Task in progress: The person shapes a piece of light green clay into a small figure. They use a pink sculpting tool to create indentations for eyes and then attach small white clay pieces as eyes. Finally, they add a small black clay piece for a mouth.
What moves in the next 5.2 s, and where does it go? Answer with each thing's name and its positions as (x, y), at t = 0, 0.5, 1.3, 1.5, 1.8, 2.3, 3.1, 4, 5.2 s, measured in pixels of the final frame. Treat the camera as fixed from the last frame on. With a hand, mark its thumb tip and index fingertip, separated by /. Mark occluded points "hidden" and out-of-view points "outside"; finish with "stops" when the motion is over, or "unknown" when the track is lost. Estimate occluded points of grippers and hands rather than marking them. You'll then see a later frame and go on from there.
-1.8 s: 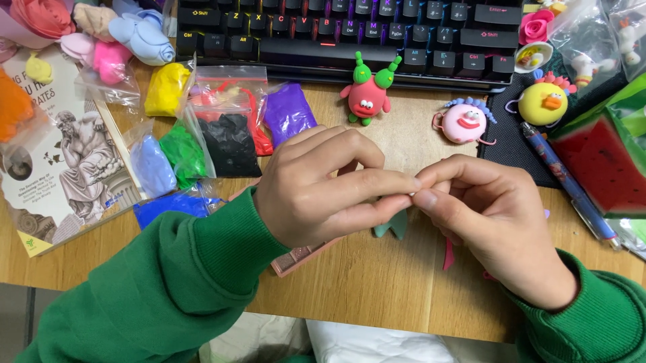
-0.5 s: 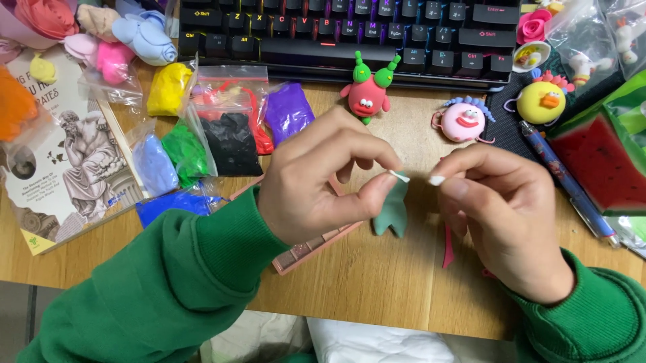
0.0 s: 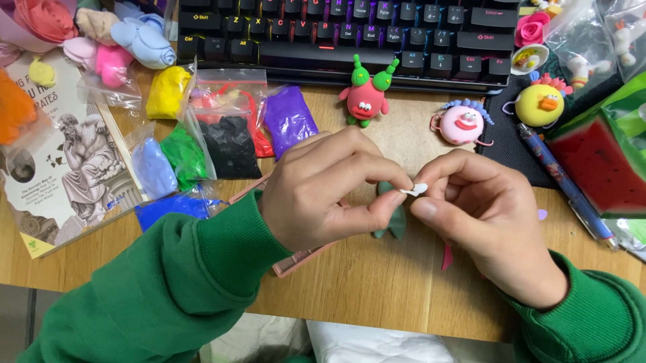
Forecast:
small white clay piece: (420, 189) (442, 161) hidden hidden hidden hidden hidden hidden hidden
small white clay piece: (407, 192) (386, 169) hidden hidden hidden hidden hidden hidden hidden
left hand: (403, 185)/(403, 180) (378, 168)/(387, 169) (397, 178)/(394, 176) (389, 160)/(412, 146) (398, 176)/(395, 176) (388, 155)/(400, 150) (396, 169)/(399, 160) (376, 177)/(362, 171) (386, 156)/(354, 148)
right hand: (418, 203)/(419, 190) (448, 165)/(420, 164) (462, 156)/(433, 180) (458, 153)/(427, 130) (500, 140)/(470, 199) (464, 156)/(448, 158) (455, 157)/(453, 161) (404, 151)/(399, 137) (422, 189)/(405, 146)

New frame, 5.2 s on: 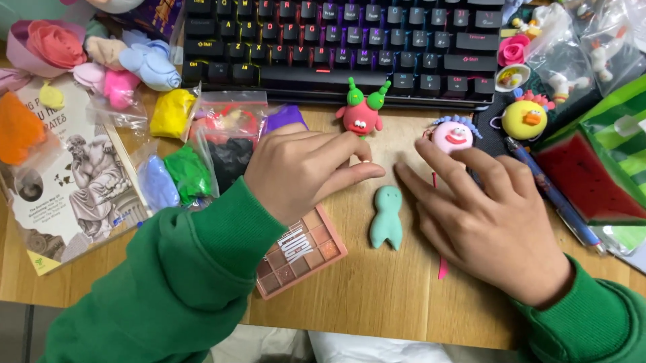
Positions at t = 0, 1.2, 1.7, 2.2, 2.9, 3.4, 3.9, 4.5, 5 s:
left hand: (384, 171)/(354, 164) (380, 170)/(361, 164) (379, 168)/(367, 157) (380, 170)/(368, 159) (378, 171)/(363, 163) (389, 207)/(399, 196) (374, 215)/(358, 192) (363, 234)/(334, 211) (363, 227)/(345, 210)
right hand: (419, 202)/(402, 162) (424, 184)/(406, 162) (414, 204)/(399, 155) (414, 170)/(418, 163) (391, 154)/(410, 148) (402, 217)/(381, 195) (449, 176)/(434, 165) (419, 190)/(418, 167) (431, 208)/(411, 174)

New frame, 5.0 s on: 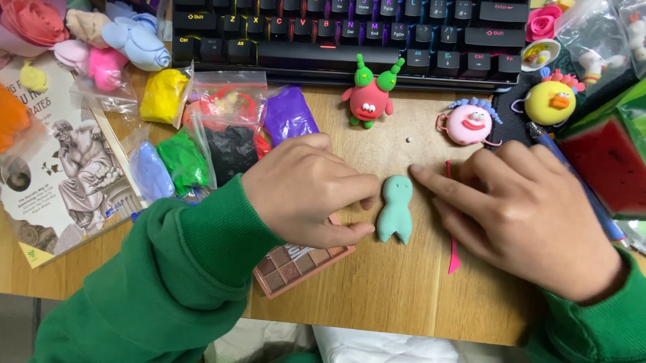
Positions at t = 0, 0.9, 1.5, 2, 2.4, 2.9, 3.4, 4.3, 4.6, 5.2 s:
light green clay figure: (396, 209) (397, 228) (411, 230) (413, 231) (416, 231) (418, 234) (424, 236) (412, 225) (409, 200) (389, 197)
left hand: (368, 220)/(349, 202) (374, 226)/(396, 207) (402, 238)/(422, 196) (404, 243)/(424, 195) (408, 238)/(426, 196) (407, 248)/(429, 197) (404, 249)/(427, 196) (406, 239)/(419, 199) (400, 211)/(415, 180) (407, 210)/(399, 199)
right hand: (442, 200)/(421, 163) (539, 155)/(538, 136) (504, 329)/(520, 306) (466, 307)/(478, 283) (481, 309)/(501, 275) (512, 320)/(540, 281) outside (390, 326)/(448, 329) (373, 306)/(423, 305) (361, 306)/(405, 300)

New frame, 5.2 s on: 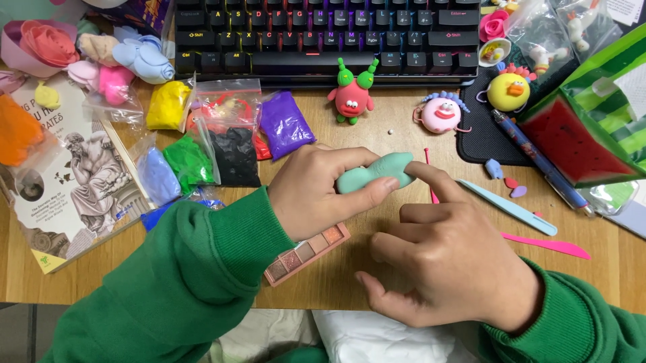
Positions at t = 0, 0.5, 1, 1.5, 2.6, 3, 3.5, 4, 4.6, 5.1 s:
light green clay figure: (376, 173) (376, 174) (375, 175) (392, 188) (387, 197) (386, 185) (372, 172) (376, 173) (364, 173) (361, 182)
left hand: (393, 185)/(386, 180) (390, 185)/(388, 180) (391, 185)/(385, 182) (383, 188)/(396, 158) (388, 211)/(396, 168) (395, 202)/(393, 164) (386, 187)/(378, 153) (388, 186)/(379, 149) (388, 181)/(382, 147) (385, 192)/(374, 160)
right hand: (359, 273)/(398, 265) (353, 272)/(392, 263) (351, 271)/(390, 259) (431, 321)/(437, 314) (372, 293)/(414, 282) (412, 268)/(413, 260) (380, 238)/(404, 184) (378, 263)/(409, 178) (360, 296)/(367, 175) (379, 295)/(391, 178)

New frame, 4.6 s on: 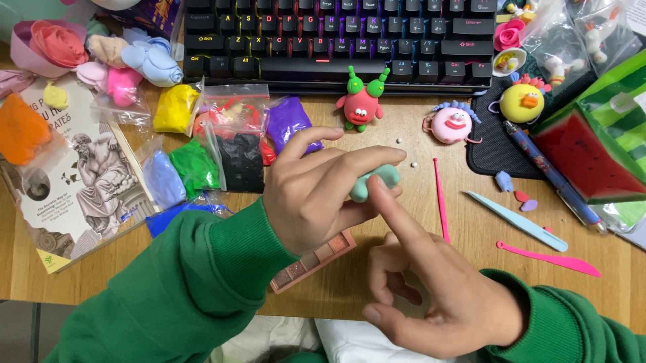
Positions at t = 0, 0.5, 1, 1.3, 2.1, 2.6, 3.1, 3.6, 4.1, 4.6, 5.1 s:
light green clay figure: (373, 183) (369, 192) (365, 192) (372, 196) (381, 221) (376, 227) stops
left hand: (398, 192)/(393, 157) (394, 203)/(384, 170) (389, 206)/(382, 175) (388, 218)/(391, 175) (383, 229)/(387, 207) (385, 246)/(384, 215) (390, 242)/(385, 215) (387, 261)/(395, 209) (387, 253)/(390, 215) stops
right hand: (366, 307)/(377, 185) (385, 308)/(401, 189) (369, 299)/(372, 190) (386, 291)/(390, 197) (462, 196)/(455, 183) (443, 203)/(434, 203) (440, 205)/(429, 204) (429, 215)/(420, 202) (400, 236)/(408, 218) stops

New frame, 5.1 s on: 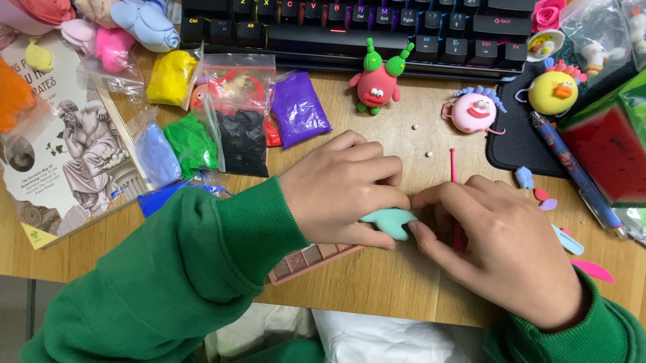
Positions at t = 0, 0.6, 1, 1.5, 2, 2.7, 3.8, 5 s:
light green clay figure: (389, 221) (389, 217) (389, 216) (389, 226) (383, 216) (383, 216) (415, 197) (415, 230)
left hand: (394, 247)/(399, 208) (389, 233)/(395, 209) (388, 243)/(412, 221) (388, 236)/(405, 215) (352, 219)/(371, 179) (369, 208)/(395, 182) (413, 234)/(414, 179) (411, 259)/(434, 215)
right hand: (414, 227)/(420, 211) (415, 230)/(422, 219) (438, 205)/(437, 202) (436, 201)/(437, 199) (437, 169)/(438, 149) (423, 157)/(440, 155) (441, 240)/(445, 202) (431, 266)/(438, 216)

